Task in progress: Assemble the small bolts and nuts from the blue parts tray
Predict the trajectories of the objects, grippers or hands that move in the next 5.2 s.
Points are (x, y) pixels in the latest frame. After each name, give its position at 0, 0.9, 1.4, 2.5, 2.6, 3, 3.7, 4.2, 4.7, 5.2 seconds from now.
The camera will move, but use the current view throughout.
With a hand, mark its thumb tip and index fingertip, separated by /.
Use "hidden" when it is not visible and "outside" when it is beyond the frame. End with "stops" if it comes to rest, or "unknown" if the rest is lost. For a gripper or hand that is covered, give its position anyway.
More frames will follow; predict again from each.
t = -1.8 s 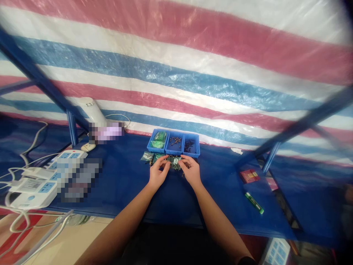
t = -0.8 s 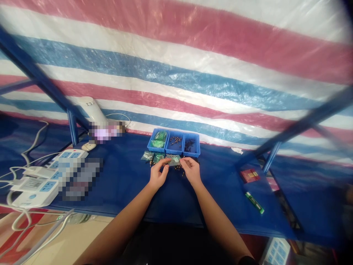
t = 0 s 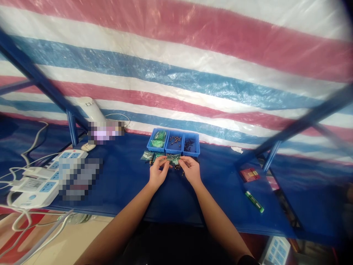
small plastic bag of green parts: (173, 159) (175, 160) (174, 160) (158, 138) (158, 137) (159, 136) (161, 137) (160, 138) hidden hidden
left hand: (168, 163)/(166, 158) (167, 164)/(170, 160) (170, 164)/(168, 157) (157, 140)/(157, 134) (157, 140)/(157, 133) (157, 135)/(159, 134) (161, 140)/(163, 140) (158, 139)/(160, 140) (160, 143)/(163, 137) (169, 160)/(172, 156)
right hand: (181, 161)/(180, 159) (184, 159)/(181, 158) (181, 162)/(180, 160) (180, 162)/(177, 162) (180, 163)/(177, 162) (179, 163)/(177, 162) (178, 164)/(175, 164) (178, 165)/(174, 165) (178, 165)/(174, 164) (185, 162)/(182, 160)

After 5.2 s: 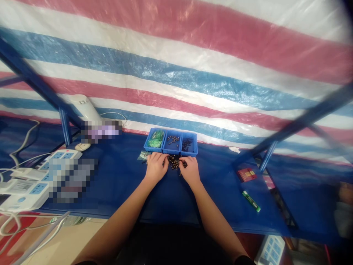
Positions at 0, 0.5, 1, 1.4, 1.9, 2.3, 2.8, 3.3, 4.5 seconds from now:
left hand: (166, 159)/(169, 156) (172, 166)/(174, 167) (171, 165)/(173, 163) (170, 165)/(173, 161) (170, 165)/(171, 159) (170, 165)/(172, 161) (171, 165)/(171, 160) (169, 165)/(171, 163) (170, 166)/(172, 162)
right hand: (182, 162)/(179, 160) (180, 163)/(176, 161) (176, 165)/(172, 161) stops

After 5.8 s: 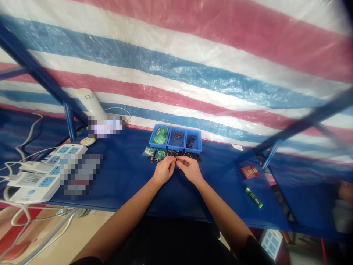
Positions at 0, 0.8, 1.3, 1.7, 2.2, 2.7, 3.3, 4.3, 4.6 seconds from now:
right hand: (178, 162)/(176, 159) (176, 160)/(174, 156) (178, 157)/(177, 154) (182, 157)/(180, 154) (178, 159)/(177, 155) (180, 155)/(178, 154) (178, 157)/(178, 156) stops

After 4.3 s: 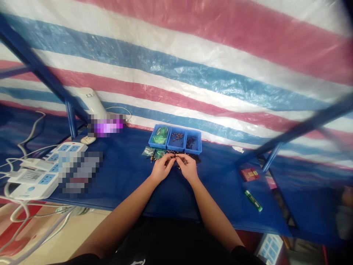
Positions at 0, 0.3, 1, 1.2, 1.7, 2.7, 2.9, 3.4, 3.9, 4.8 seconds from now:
small black bolt: (175, 155) (174, 157) (175, 156) (175, 156) (174, 157) (175, 156) (175, 157) (175, 157) (181, 153) (190, 147)
right hand: (178, 158)/(176, 156) (176, 160)/(176, 155) (177, 159)/(175, 155) (176, 159)/(175, 156) (176, 159)/(175, 156) (178, 158)/(176, 155) (177, 159)/(176, 155) (177, 159)/(176, 156) (183, 154)/(183, 151) (195, 149)/(192, 146)

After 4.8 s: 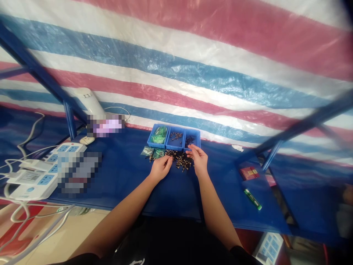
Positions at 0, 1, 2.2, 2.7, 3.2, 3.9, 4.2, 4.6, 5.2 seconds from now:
right hand: (193, 148)/(191, 145) (180, 159)/(175, 156) (181, 157)/(176, 154) (177, 158)/(176, 155) (175, 159)/(173, 157) stops

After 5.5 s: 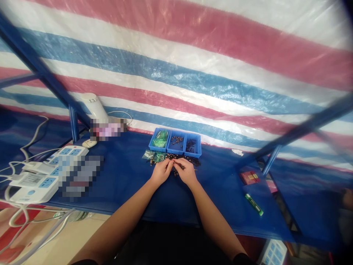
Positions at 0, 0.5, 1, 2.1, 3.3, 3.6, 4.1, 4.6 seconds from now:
left hand: (172, 163)/(172, 167) (172, 162)/(172, 166) (171, 162)/(172, 165) (171, 163)/(171, 168) (171, 163)/(169, 170) (172, 163)/(170, 170) (174, 165)/(175, 160) (172, 163)/(172, 167)
right hand: (175, 164)/(172, 161) (175, 164)/(172, 160) (175, 164)/(173, 160) (175, 164)/(173, 160) (176, 175)/(176, 172) (178, 167)/(176, 165) (178, 162)/(179, 157) (176, 165)/(172, 161)

